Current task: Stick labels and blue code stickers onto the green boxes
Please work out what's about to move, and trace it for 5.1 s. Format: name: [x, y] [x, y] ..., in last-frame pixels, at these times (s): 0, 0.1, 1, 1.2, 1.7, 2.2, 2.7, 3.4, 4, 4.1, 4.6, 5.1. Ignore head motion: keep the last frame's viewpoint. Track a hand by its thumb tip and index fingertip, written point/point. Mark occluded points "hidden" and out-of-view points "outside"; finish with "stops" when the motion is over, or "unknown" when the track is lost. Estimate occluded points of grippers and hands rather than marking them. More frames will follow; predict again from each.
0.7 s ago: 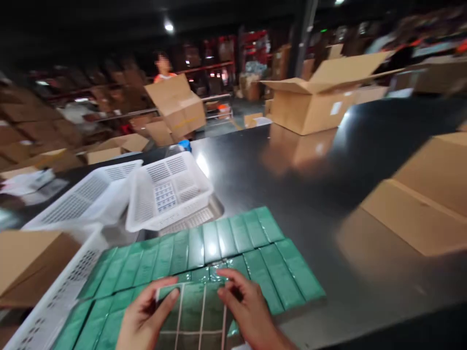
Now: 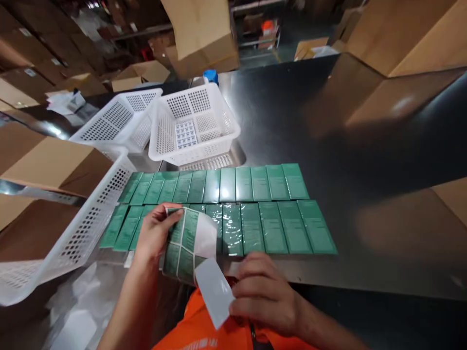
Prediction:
sheet of green labels: [188, 245] [178, 261] [177, 257] [182, 251] [191, 240] [194, 244] [184, 246] [172, 246] [175, 251] [176, 246] [168, 296] [188, 304]
green label: [215, 292] [234, 311] [208, 187] [210, 187] stops
green label: hidden hidden hidden hidden hidden hidden hidden [172, 236] [183, 236] [170, 254] [202, 230] [210, 231]
left hand: [185, 213]/[179, 210] [173, 214]/[168, 212] [202, 197]/[199, 207] [204, 195]/[200, 206] [206, 198]/[201, 208] [205, 199]/[203, 208] [172, 198]/[172, 208] [149, 203]/[158, 217] [155, 202]/[155, 222] [152, 201]/[152, 221] [190, 239]/[192, 244] [204, 243]/[198, 258]
right hand: [239, 305]/[223, 309] [264, 321]/[246, 325] [209, 175]/[211, 174] [211, 175]/[213, 176] [213, 179]/[214, 180] [214, 180]/[218, 173] [211, 201]/[210, 192] [181, 232]/[184, 223] [188, 238]/[182, 242] [181, 269]/[173, 281] [208, 219]/[211, 217] [213, 218]/[213, 219]

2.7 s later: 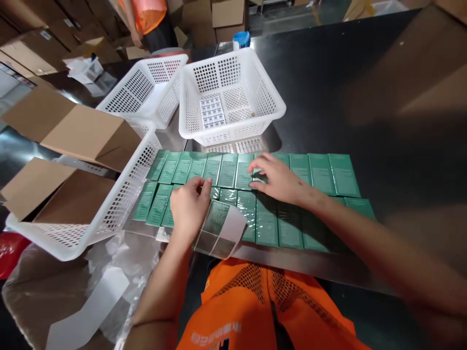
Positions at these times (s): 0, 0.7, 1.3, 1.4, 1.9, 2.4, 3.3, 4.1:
sheet of green labels: [220, 229] [213, 230] [216, 235] [215, 230] [210, 276] [226, 283] [226, 247] [220, 242]
green label: hidden [213, 221] [225, 222] [213, 239] [245, 218] [246, 217] [249, 212] [249, 212]
left hand: [207, 179]/[207, 189] [188, 183]/[195, 198] [193, 183]/[193, 203] [190, 181]/[189, 201] [229, 224]/[228, 228] [239, 228]/[231, 241] [212, 198]/[204, 221] [207, 208]/[209, 204]
right hand: [250, 186]/[250, 177] [222, 217]/[224, 208] [229, 224]/[223, 227] [225, 255]/[217, 265] [254, 208]/[254, 205] [249, 205]/[248, 205] [234, 236]/[241, 216] [235, 225]/[231, 215]

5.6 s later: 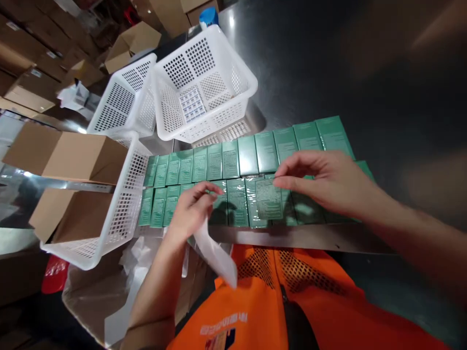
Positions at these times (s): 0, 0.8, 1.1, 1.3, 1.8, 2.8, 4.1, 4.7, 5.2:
sheet of green labels: [215, 253] [240, 284] [242, 284] [242, 285] [211, 218] [211, 225] [222, 221] [224, 217] [230, 208]
green label: [269, 199] [259, 205] [259, 205] [260, 206] [257, 186] stops
green label: hidden hidden hidden hidden hidden [233, 221] [249, 159] [250, 160] [249, 153]
left hand: [218, 192]/[220, 194] [257, 221]/[251, 236] [256, 220]/[250, 235] [255, 222]/[243, 238] [166, 165]/[183, 183] [189, 207]/[184, 208] [243, 166]/[238, 175] [245, 168]/[240, 175] [205, 143]/[209, 154]
right hand: [271, 181]/[277, 183] [260, 193]/[262, 193] [261, 194]/[262, 195] [263, 194]/[266, 182] [226, 254]/[240, 212] [240, 202]/[238, 197] [247, 145]/[249, 145] [248, 149]/[252, 136] [240, 168]/[243, 156]

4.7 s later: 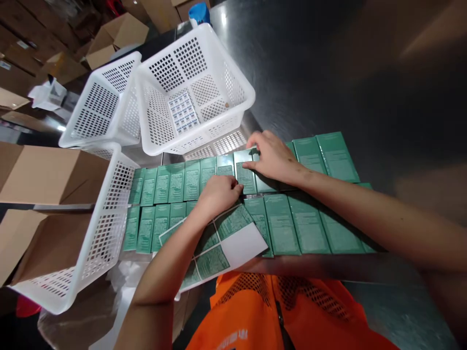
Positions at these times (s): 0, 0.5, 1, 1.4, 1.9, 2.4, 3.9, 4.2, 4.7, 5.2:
sheet of green labels: [219, 245] [226, 243] [225, 241] [244, 273] [250, 254] [252, 248] [246, 254] [254, 259] [255, 248] [187, 283]
green label: hidden [223, 216] [248, 348] [275, 178] [269, 173] stops
left hand: [241, 186]/[236, 195] [195, 169]/[201, 177] [195, 164]/[201, 172] [266, 188]/[259, 194] [261, 181]/[256, 194] [259, 181]/[256, 193] [231, 209]/[223, 186] [226, 219]/[213, 195] [227, 262]/[228, 242] [178, 226]/[172, 225]
right hand: [244, 165]/[248, 151] [237, 197]/[239, 181] [268, 312]/[267, 315] [277, 160]/[277, 158] [266, 156]/[267, 158] [266, 158]/[269, 155] [245, 233]/[238, 227] [241, 293]/[235, 285] [246, 290]/[245, 286] [355, 301]/[364, 299]

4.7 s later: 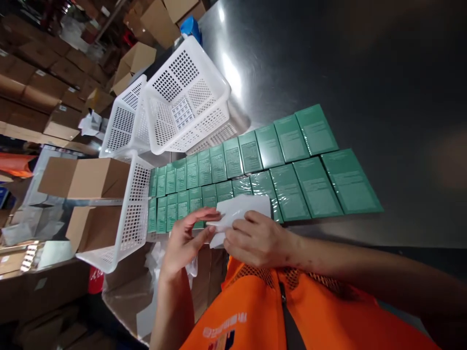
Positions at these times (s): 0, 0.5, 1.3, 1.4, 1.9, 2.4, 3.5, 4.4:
sheet of green labels: [237, 216] [183, 241] [244, 287] [245, 286] [244, 285] [223, 212] [233, 219] [229, 266]
green label: hidden [266, 231] [267, 202] [267, 201] [267, 201] [266, 193] stops
green label: hidden hidden hidden hidden hidden hidden [256, 221] [311, 199]
left hand: [215, 227]/[215, 211] [173, 200]/[170, 200] [265, 215]/[258, 228] [264, 215]/[259, 228] [264, 214]/[252, 228] [155, 161]/[158, 160] [206, 208]/[200, 206] [245, 189]/[248, 212]
right hand: [227, 245]/[228, 244] [280, 226]/[287, 224] [264, 187]/[269, 187] [264, 187]/[270, 187] [266, 188]/[267, 173] [239, 238]/[245, 196] [258, 206]/[263, 200] [315, 179]/[315, 176]

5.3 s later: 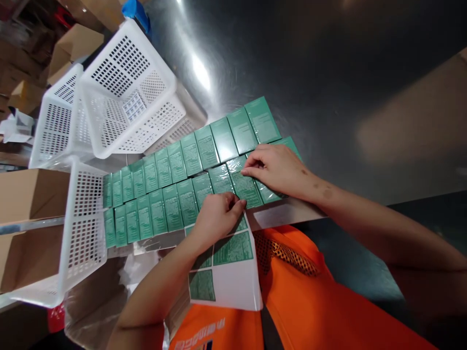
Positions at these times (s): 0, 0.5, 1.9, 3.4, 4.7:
sheet of green labels: [225, 264] [218, 242] [212, 217] [204, 207] [90, 233]
left hand: [243, 200]/[238, 214] [209, 177]/[210, 185] [221, 149]/[219, 163] [142, 144]/[163, 146] [149, 149]/[174, 166]
right hand: [242, 170]/[246, 172] [240, 180]/[244, 153] [214, 122]/[216, 122] [187, 169]/[189, 161] [312, 140]/[317, 138]

